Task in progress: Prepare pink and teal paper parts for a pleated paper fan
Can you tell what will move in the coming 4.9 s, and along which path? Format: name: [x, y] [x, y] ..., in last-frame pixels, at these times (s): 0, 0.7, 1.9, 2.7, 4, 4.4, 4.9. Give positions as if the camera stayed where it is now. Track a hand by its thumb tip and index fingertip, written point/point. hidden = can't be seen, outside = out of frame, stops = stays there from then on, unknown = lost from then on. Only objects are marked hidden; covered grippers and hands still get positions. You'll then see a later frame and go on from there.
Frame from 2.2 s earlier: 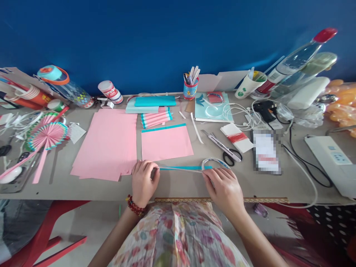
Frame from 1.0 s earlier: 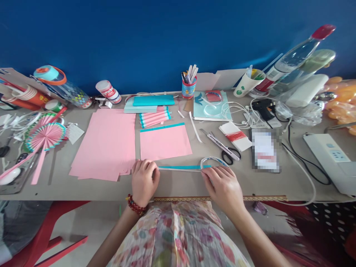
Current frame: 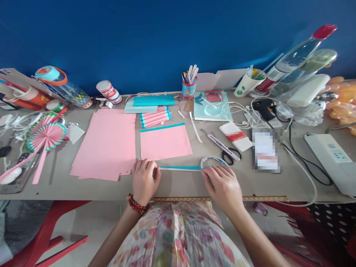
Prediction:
roll of white double-sided tape: [214, 165] [214, 165] [215, 162] [217, 159] [218, 156] stops
left hand: [156, 169]/[157, 170] [154, 168]/[156, 168] [160, 181]/[164, 169] [163, 182]/[165, 168] [163, 182]/[165, 169] [163, 182]/[165, 168] [168, 181]/[168, 168]
right hand: [205, 173]/[203, 174] [205, 173]/[203, 174] [204, 166]/[203, 166] [204, 165]/[204, 164] [204, 162]/[203, 166] [202, 162]/[203, 164] [201, 162]/[208, 163]

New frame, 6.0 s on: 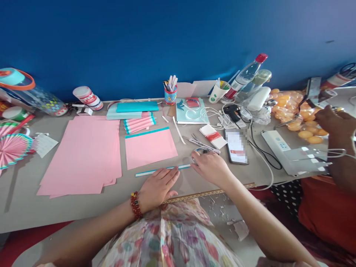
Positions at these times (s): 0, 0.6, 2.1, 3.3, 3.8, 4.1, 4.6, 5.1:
roll of white double-sided tape: [204, 154] [203, 156] [204, 158] [200, 142] [189, 137] stops
left hand: [177, 192]/[180, 173] [179, 186]/[181, 170] [186, 180]/[184, 176] [181, 180]/[187, 170] [154, 175]/[158, 171] [154, 175]/[157, 172] [166, 173]/[167, 175] [134, 175]/[133, 180]
right hand: [194, 164]/[196, 158] [193, 163]/[194, 164] [194, 167]/[194, 168] [196, 142]/[197, 137] [184, 147]/[183, 141] [183, 166]/[180, 166] [174, 171]/[172, 173] [176, 172]/[181, 178]

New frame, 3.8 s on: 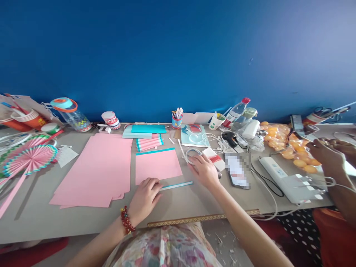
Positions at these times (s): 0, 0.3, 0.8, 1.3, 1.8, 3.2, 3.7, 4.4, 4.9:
left hand: [160, 192]/[164, 187] [160, 191]/[163, 189] [172, 190]/[173, 192] [145, 188]/[143, 193] [145, 183]/[145, 189] [156, 192]/[158, 194] [157, 193]/[158, 198] stops
right hand: [189, 166]/[188, 161] [187, 185]/[185, 185] [180, 189]/[177, 190] [182, 188]/[186, 195] [193, 179]/[193, 182] [164, 192]/[159, 192] [164, 191]/[160, 193] [166, 191]/[162, 194] [166, 192]/[164, 196]

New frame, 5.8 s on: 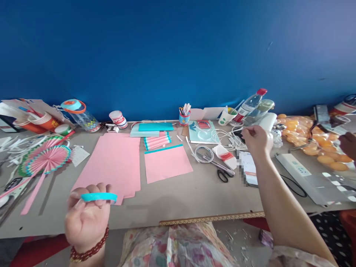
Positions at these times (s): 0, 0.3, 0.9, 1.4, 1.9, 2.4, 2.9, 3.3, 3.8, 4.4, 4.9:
teal paper strip: [100, 197] [137, 182] [152, 176] [153, 181] [153, 185] [163, 178] [164, 170] [167, 168] [169, 172] stops
white tape backing strip: [236, 139] [189, 146] stops
left hand: [86, 197]/[88, 198] [123, 183]/[126, 185] [125, 176]/[126, 180] [120, 176]/[119, 178] [119, 177]/[118, 180] [127, 175]/[124, 172] [132, 173]/[132, 172] [139, 171]/[138, 170] [146, 175]/[147, 176] [143, 173]/[142, 172] [144, 172]/[144, 174]
right hand: [241, 126]/[242, 131] [198, 148]/[193, 142] [167, 184]/[165, 176] [182, 184]/[184, 182] [185, 186]/[188, 187] [190, 181]/[193, 181] [193, 172]/[195, 175] [193, 165]/[194, 167] stops

